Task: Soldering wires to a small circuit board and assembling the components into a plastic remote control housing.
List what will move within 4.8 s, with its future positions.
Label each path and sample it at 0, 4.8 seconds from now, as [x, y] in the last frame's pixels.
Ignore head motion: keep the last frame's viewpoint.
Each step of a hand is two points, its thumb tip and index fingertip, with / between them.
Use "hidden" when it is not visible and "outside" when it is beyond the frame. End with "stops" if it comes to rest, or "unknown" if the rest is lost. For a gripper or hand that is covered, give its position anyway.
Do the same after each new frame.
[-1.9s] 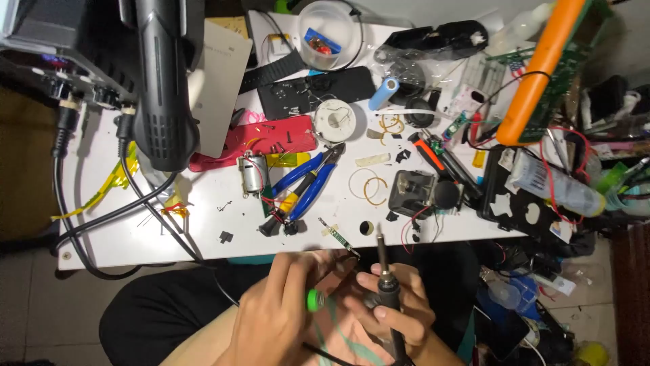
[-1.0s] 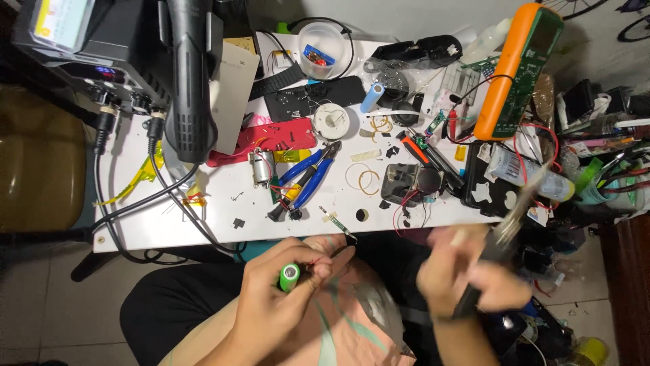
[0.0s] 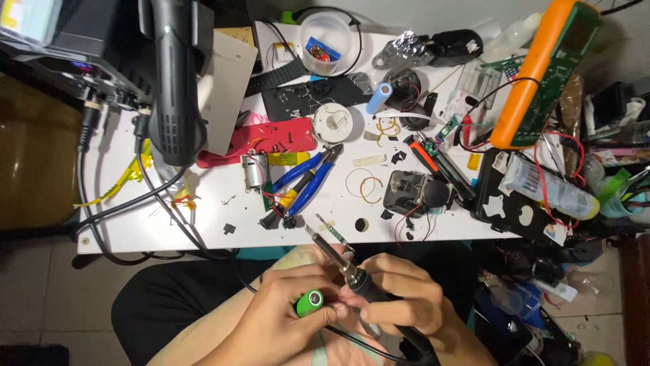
black soldering iron: [368, 288] [449, 312]
small narrow green circuit board: [334, 233] [349, 232]
left hand: [340, 316]/[341, 307] [328, 279]/[341, 279]
right hand: [357, 310]/[366, 313] [480, 288]/[461, 293]

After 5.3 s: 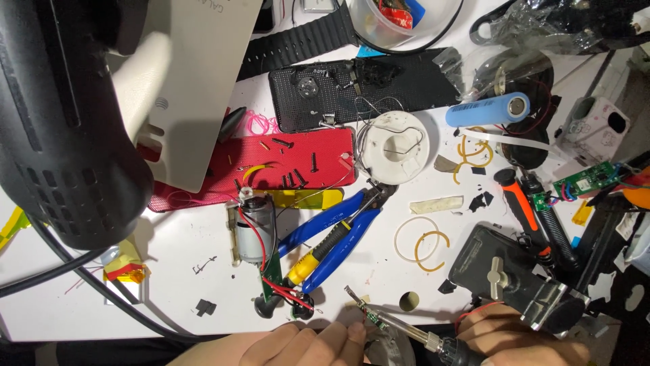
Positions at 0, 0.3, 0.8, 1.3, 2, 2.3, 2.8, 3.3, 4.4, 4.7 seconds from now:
black soldering iron: [455, 352] [454, 353] outside outside outside outside outside outside outside outside
green cylindrical battery: hidden hidden outside outside outside outside outside outside outside [333, 364]
small narrow green circuit board: [372, 316] [367, 316] [363, 333] [361, 345] [359, 344] [360, 347] [363, 350] [360, 331] [357, 327] [355, 326]
left hand: [341, 350]/[361, 338] [339, 356]/[350, 336] [356, 365]/[349, 359] outside/[349, 359] outside/[347, 358] outside/[346, 357] outside/[348, 361] outside outside/[335, 343] outside/[334, 343]
right hand: [507, 328]/[474, 321] [519, 324]/[496, 313] outside outside outside outside outside [372, 364]/outside [367, 362]/outside outside

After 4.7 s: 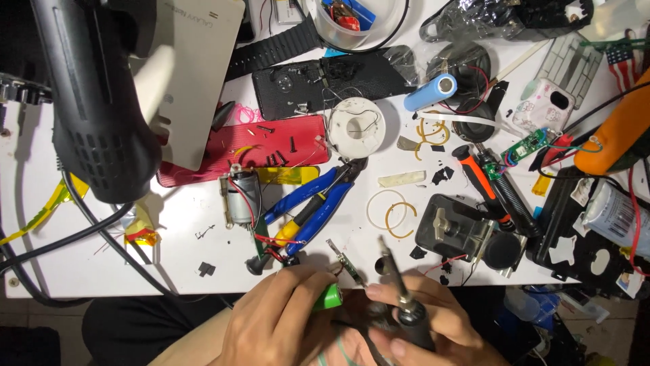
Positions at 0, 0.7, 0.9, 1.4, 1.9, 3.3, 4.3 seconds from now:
black soldering iron: [412, 321] [392, 308] [398, 306] [402, 307] [471, 323] [430, 298] [435, 302]
green cylindrical battery: [329, 297] [338, 288] [344, 290] [351, 294] [351, 292] stops
left hand: [329, 313]/[328, 277] [342, 296]/[329, 267] [343, 288]/[332, 275] [355, 285]/[339, 278] [368, 291]/[336, 277] [364, 301]/[337, 279] [362, 300]/[337, 278]
right hand: [379, 340]/[398, 340] [374, 326]/[382, 303] [377, 324]/[382, 294] [366, 311]/[387, 289] [445, 335]/[453, 320] [455, 310]/[453, 304] [458, 314]/[460, 307]

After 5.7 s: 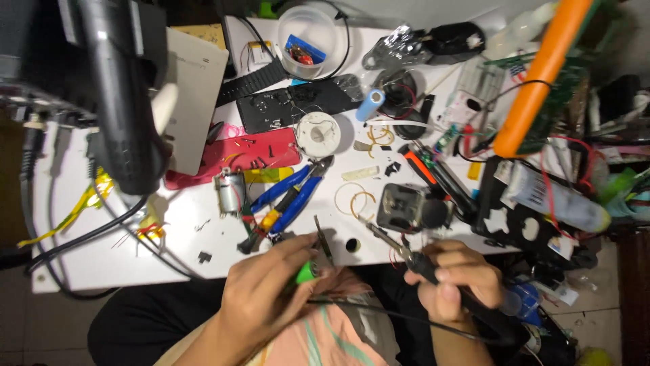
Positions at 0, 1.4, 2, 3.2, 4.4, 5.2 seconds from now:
black soldering iron: [425, 267] [490, 283] [537, 282] [575, 270] outside [581, 285]
green cylindrical battery: [306, 272] [356, 112] [305, 24] [231, 218] [302, 288] [387, 310]
black clamp holder with round pad: [411, 208] [411, 208] [411, 208] [477, 242] [529, 310] [478, 265]
left hand: [317, 278]/[308, 255] [342, 116]/[345, 110] [300, 52]/[291, 31] [272, 230]/[257, 202] [344, 300]/[351, 275] [407, 337]/[410, 304]
right hand: [449, 286]/[452, 277] [476, 299]/[475, 285] [528, 295]/[532, 282] [493, 241]/[549, 277] [586, 343]/outside [490, 264]/[551, 288]

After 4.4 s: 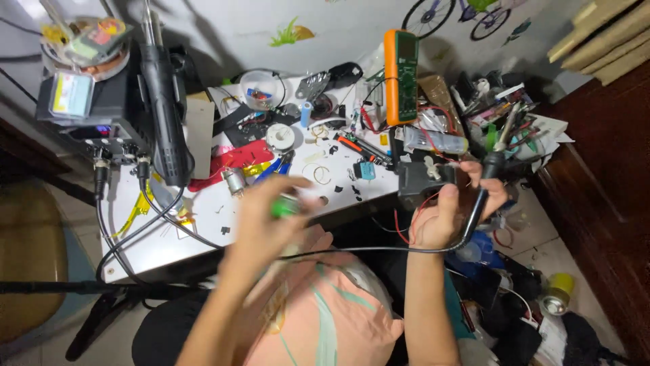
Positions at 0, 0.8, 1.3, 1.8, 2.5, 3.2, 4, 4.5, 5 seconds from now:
black soldering iron: [492, 171] [455, 164] [374, 139] [375, 140] [369, 149] [351, 173] [389, 182] [414, 152] [411, 158]
green cylindrical battery: [285, 206] [354, 230] hidden hidden [285, 204] [269, 244] [249, 219] [278, 222] [310, 226]
black clamp holder with round pad: [425, 180] [399, 177] [351, 161] [356, 162] hidden hidden [345, 170] stops
left hand: [315, 211]/[312, 186] [372, 241]/[370, 224] [318, 105]/[321, 102] [318, 90]/[319, 88] [319, 186]/[320, 188] [294, 213]/[297, 214] [265, 235]/[259, 215] [292, 226]/[298, 214] [336, 242]/[351, 227]
right hand: [455, 181]/[491, 182] [405, 175]/[443, 175] [332, 165]/[361, 151] [336, 161]/[362, 152] [328, 181]/[342, 179] [299, 218]/[342, 219] [326, 224]/[370, 225] [395, 190]/[421, 191] [391, 206]/[417, 201]

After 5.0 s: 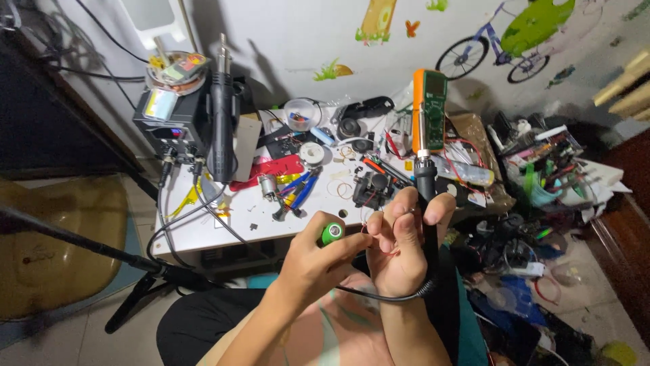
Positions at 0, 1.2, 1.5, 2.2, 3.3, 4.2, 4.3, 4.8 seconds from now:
black soldering iron: [426, 178] [430, 207] [429, 214] [376, 205] [388, 206] [398, 205] [397, 207] [386, 206]
green cylindrical battery: [331, 234] [308, 194] [312, 194] [320, 192] [337, 214] [339, 225] [335, 225] [327, 228]
thin red wire: [368, 236] [362, 222] [352, 225] hidden hidden hidden hidden hidden
left hand: [354, 253]/[368, 239] [339, 213]/[338, 213] [329, 209]/[332, 214] [336, 208]/[339, 210] [336, 232]/[329, 257] [327, 221]/[341, 228] [321, 219]/[334, 224] [311, 218]/[318, 227]
right hand: [404, 217]/[430, 218] [390, 218]/[422, 232] [384, 235]/[416, 249] [332, 207]/[355, 229] [344, 232]/[375, 244] [350, 224]/[374, 237] [341, 230]/[372, 239] [329, 237]/[368, 233]

